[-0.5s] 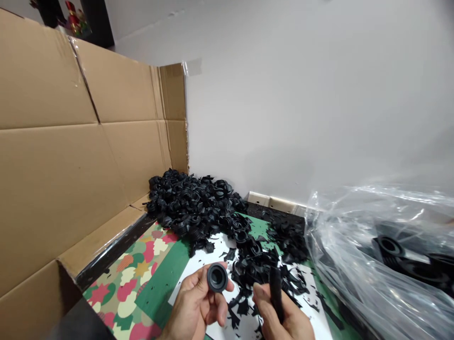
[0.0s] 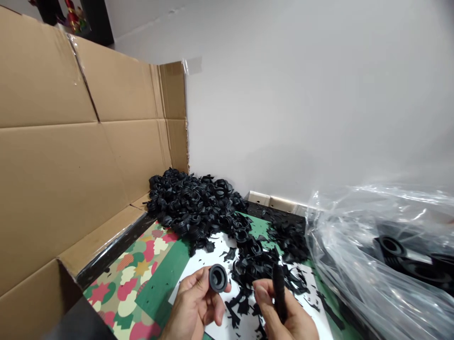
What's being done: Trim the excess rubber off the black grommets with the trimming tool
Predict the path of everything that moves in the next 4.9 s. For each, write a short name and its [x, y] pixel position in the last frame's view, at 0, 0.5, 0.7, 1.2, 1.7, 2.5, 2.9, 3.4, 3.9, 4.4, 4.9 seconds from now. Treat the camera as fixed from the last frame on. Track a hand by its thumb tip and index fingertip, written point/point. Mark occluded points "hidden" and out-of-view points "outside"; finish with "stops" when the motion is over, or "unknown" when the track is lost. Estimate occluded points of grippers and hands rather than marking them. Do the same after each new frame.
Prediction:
black-handled trimming tool: hidden hidden [243, 297] [264, 289] [270, 290] [275, 288] [275, 289] [275, 288] [257, 294] [257, 294] [263, 288]
black ribbed rubber grommet: [218, 278] [224, 285] [225, 285] [221, 284] [218, 284] [217, 284] [217, 286] [220, 291] [227, 293] [228, 297] [231, 293]
left hand: [216, 268]/[221, 279] [223, 273]/[230, 282] [227, 278]/[232, 282] [220, 269]/[227, 295] [218, 269]/[222, 290] [218, 269]/[221, 293] [217, 272]/[224, 295] [220, 277]/[228, 282] [234, 307]/[228, 282] [237, 315]/[237, 287] [236, 299]/[238, 283]

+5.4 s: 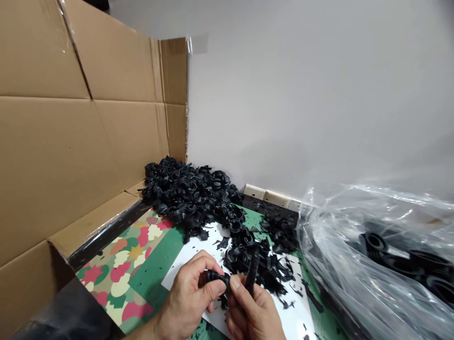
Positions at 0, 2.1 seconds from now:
black ribbed rubber grommet: [219, 280] [211, 286]
left hand: [224, 279]/[223, 279] [215, 289]/[218, 285]

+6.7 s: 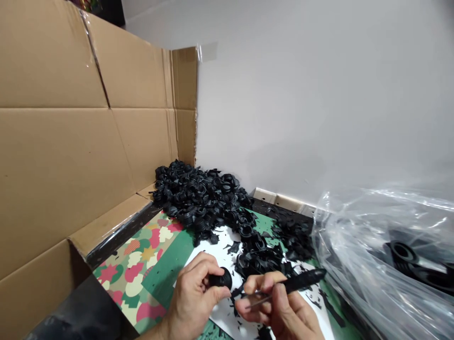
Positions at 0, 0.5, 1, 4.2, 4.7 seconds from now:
black-handled trimming tool: hidden hidden [271, 286] hidden [317, 309]
black ribbed rubber grommet: [221, 280] [220, 280] [240, 283] [226, 291] [228, 293]
left hand: [227, 287]/[226, 281] [229, 289]/[221, 276] [241, 279]/[233, 266] [238, 299]/[241, 294] [233, 300]/[238, 294]

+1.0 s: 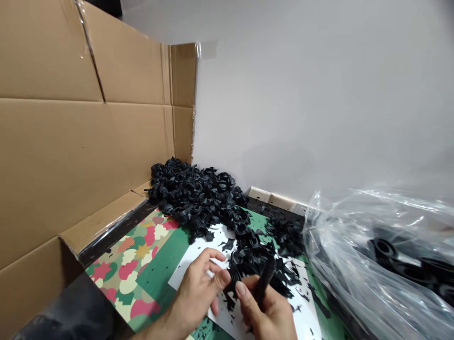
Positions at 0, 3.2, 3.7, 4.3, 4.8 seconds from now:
black-handled trimming tool: [263, 281] hidden [306, 301] [278, 277] [288, 288]
black ribbed rubber grommet: [233, 279] [220, 287] [222, 289] [220, 284] [220, 286]
left hand: [235, 275]/[228, 263] [231, 295]/[234, 289] [227, 296]/[232, 289] [224, 290]/[228, 284] [223, 290]/[228, 288]

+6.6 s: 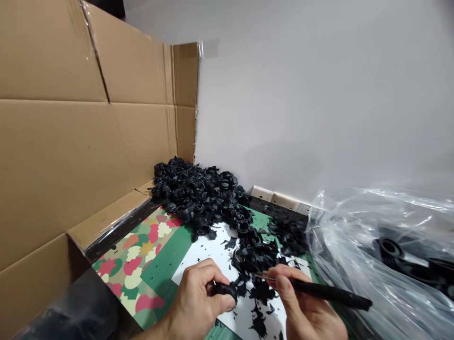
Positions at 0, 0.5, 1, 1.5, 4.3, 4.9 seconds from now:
black-handled trimming tool: [323, 292] [275, 270] [261, 273] [261, 271] [284, 259] [284, 262]
black ribbed rubber grommet: [223, 291] [224, 286] [233, 285] [234, 283] outside outside
black rubber grommet with ragged edges: hidden hidden hidden hidden [283, 280] [259, 272]
left hand: [228, 300]/[231, 293] [230, 299]/[232, 282] [233, 292]/[234, 275] [235, 287]/[237, 275] [251, 284]/[263, 277] [256, 278]/[255, 270]
right hand: [279, 273]/[275, 273] [257, 272]/[250, 278] [243, 282]/[247, 302] [243, 278]/[246, 295] [280, 264]/[279, 266] [264, 262]/[270, 276]

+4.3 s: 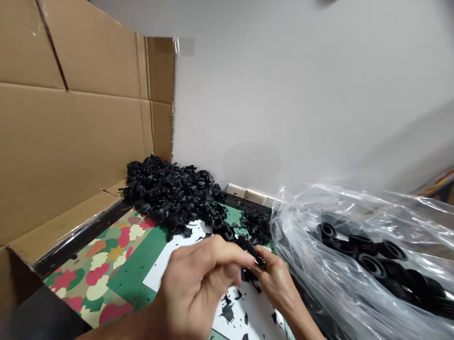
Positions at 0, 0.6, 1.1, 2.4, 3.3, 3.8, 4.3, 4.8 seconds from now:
black-handled trimming tool: [251, 252] [249, 255] [286, 269] [286, 259] [232, 261] [272, 251] [264, 266] [272, 271]
black rubber grommet with ragged edges: [250, 272] [228, 267] [216, 263] [218, 263] [215, 262] [217, 287] [213, 265] [214, 265]
left hand: [217, 279]/[229, 271] [226, 273]/[225, 266] [224, 262]/[204, 268] [221, 264]/[207, 274] [220, 273]/[211, 278] [222, 284]/[209, 286] [216, 262]/[209, 269] [217, 262]/[212, 265]
right hand: [248, 257]/[247, 259] [233, 257]/[238, 270] [260, 263]/[251, 258] [265, 251]/[259, 256] [231, 267]/[227, 272] [260, 255]/[257, 262] [252, 254]/[245, 273] [241, 262]/[238, 260]

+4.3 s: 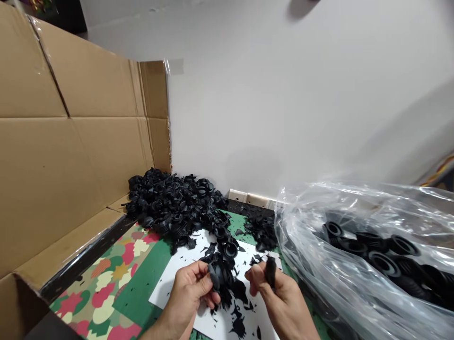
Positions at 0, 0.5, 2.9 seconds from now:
black-handled trimming tool: [270, 274] [279, 279] [287, 283]
right hand: [256, 262]/[253, 283] [246, 271]/[244, 269] [257, 273]/[254, 278]

